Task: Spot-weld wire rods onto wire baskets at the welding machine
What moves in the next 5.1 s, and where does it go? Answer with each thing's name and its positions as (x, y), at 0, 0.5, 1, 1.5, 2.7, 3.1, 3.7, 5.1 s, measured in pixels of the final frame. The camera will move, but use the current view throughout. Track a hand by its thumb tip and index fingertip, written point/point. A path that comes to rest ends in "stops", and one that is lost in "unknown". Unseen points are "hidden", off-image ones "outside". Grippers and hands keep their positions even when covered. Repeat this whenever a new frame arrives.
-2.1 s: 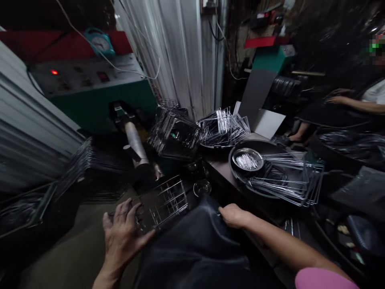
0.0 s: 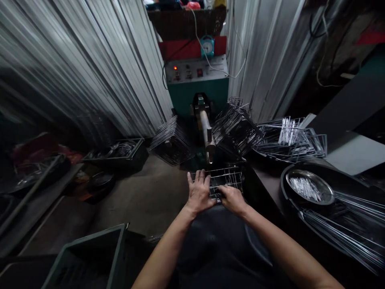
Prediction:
wire basket: (221, 185) (217, 185) (214, 179) (213, 176) (208, 168) (206, 173) (213, 189) (193, 186)
small dark metal spacer plate: (217, 193) (212, 188) (209, 179) (209, 171) (242, 195) (247, 197) (241, 198) (208, 180)
left hand: (215, 198)/(210, 176) (210, 195)/(205, 173) (208, 186)/(204, 166) (207, 177)/(204, 160) (195, 172)/(185, 158) (195, 172)/(188, 160) (207, 197)/(202, 173) (204, 191)/(206, 169)
right hand: (222, 194)/(217, 191) (220, 194)/(216, 193) (218, 184)/(213, 184) (216, 176)/(211, 175) (241, 193)/(241, 191) (250, 194)/(248, 193) (237, 205)/(235, 195) (213, 188)/(208, 184)

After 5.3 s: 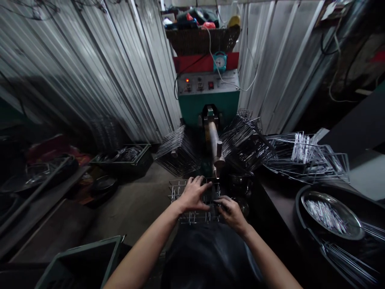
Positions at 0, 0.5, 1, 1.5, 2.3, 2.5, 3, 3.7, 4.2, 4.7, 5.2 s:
wire basket: (196, 202) (197, 201) (197, 202) (203, 196) (207, 190) (206, 189) (205, 190) (215, 207) (219, 204) (219, 201) (220, 199)
small dark metal spacer plate: (212, 197) (214, 195) (214, 194) (216, 184) (235, 193) (246, 218) (256, 230) (220, 204) (218, 209) (213, 200) (215, 197)
left hand: (207, 209)/(211, 183) (209, 205)/(211, 180) (211, 203)/(211, 179) (212, 193)/(212, 172) (213, 184)/(210, 166) (199, 191)/(197, 168) (195, 188)/(191, 171) (208, 219)/(204, 193) (212, 214)/(206, 187) (210, 210)/(207, 186) (212, 206)/(207, 183)
right hand: (218, 206)/(212, 203) (218, 202)/(213, 199) (218, 200)/(214, 198) (219, 190)/(215, 186) (234, 192)/(231, 190) (248, 216)/(245, 212) (255, 231)/(251, 228) (221, 211)/(218, 207) (221, 216)/(215, 210) (223, 210)/(215, 205) (224, 207)/(218, 204)

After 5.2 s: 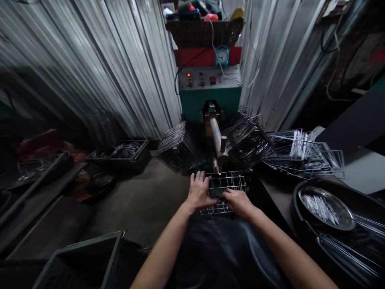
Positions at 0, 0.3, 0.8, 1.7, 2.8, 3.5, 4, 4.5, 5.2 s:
wire basket: (223, 193) (222, 191) (221, 192) (224, 199) (222, 193) (223, 193) (222, 192) (222, 191) (220, 183)
small dark metal spacer plate: (217, 192) (216, 187) (216, 188) (221, 200) (219, 193) (217, 190) (217, 189) (218, 187) (229, 183)
left hand: (215, 201)/(210, 178) (215, 196)/(210, 174) (216, 197)/(210, 175) (217, 208)/(211, 182) (216, 201)/(211, 178) (216, 197)/(212, 176) (217, 196)/(214, 176) (218, 195)/(214, 175) (216, 185)/(213, 167)
right hand: (227, 201)/(220, 198) (224, 194)/(220, 193) (225, 195)/(220, 193) (229, 208)/(220, 202) (226, 204)/(218, 197) (226, 199)/(218, 197) (226, 198)/(218, 194) (226, 196)/(219, 193) (230, 184)/(224, 180)

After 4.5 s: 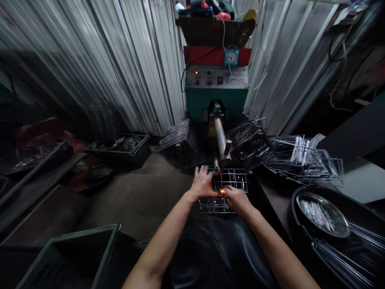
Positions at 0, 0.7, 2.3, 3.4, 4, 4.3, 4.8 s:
wire basket: (223, 191) (221, 183) (219, 187) (200, 196) (199, 193) (200, 193) (204, 188)
small dark metal spacer plate: (218, 187) (230, 184) (257, 222) (220, 200) (218, 194) (218, 190) (220, 181)
left hand: (218, 195)/(216, 175) (217, 185)/(214, 167) (206, 186)/(199, 167) (214, 207)/(217, 181) (210, 202)/(214, 177) (213, 197)/(215, 174) (214, 187)/(215, 168)
right hand: (226, 196)/(219, 193) (230, 185)/(225, 181) (255, 221)/(252, 219) (224, 207)/(219, 198) (220, 199)/(216, 198) (220, 193)/(217, 192) (221, 183)/(218, 183)

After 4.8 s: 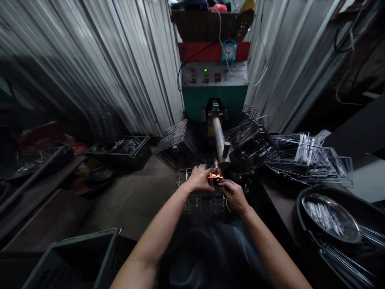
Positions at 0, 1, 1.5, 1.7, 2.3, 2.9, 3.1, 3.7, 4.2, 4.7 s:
wire basket: (202, 191) (208, 188) (212, 186) (214, 187) (216, 182) (221, 208) (223, 208) (221, 202) (223, 199) (223, 196)
small dark metal spacer plate: (220, 184) (236, 203) (246, 226) (240, 234) (238, 230) (226, 204) (220, 211) (217, 202) (217, 199) (218, 194)
left hand: (213, 190)/(215, 170) (207, 186)/(206, 163) (199, 192)/(196, 172) (202, 195)/(197, 174) (208, 198)/(198, 178) (213, 222)/(212, 194) (215, 220)/(215, 195) (214, 212)/(214, 188) (215, 209)/(215, 185) (217, 203)/(216, 181)
right hand: (221, 187)/(217, 186) (237, 205)/(233, 201) (246, 228)/(242, 224) (241, 235)/(237, 233) (238, 230)/(235, 230) (227, 211)/(224, 205) (225, 217)/(221, 214) (226, 211)/(221, 209) (225, 208)/(222, 208) (225, 201)/(222, 200)

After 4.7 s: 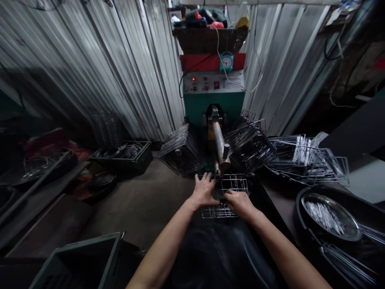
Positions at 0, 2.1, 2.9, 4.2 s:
wire basket: (224, 197) (220, 181) (219, 201) (199, 198)
small dark metal spacer plate: (220, 194) (254, 224) (231, 205) (217, 199)
left hand: (219, 203)/(218, 182) (210, 185)/(196, 162) (211, 212)/(203, 183) (213, 208)/(216, 182)
right hand: (227, 201)/(224, 200) (257, 221)/(252, 219) (232, 213)/(228, 205) (222, 203)/(219, 204)

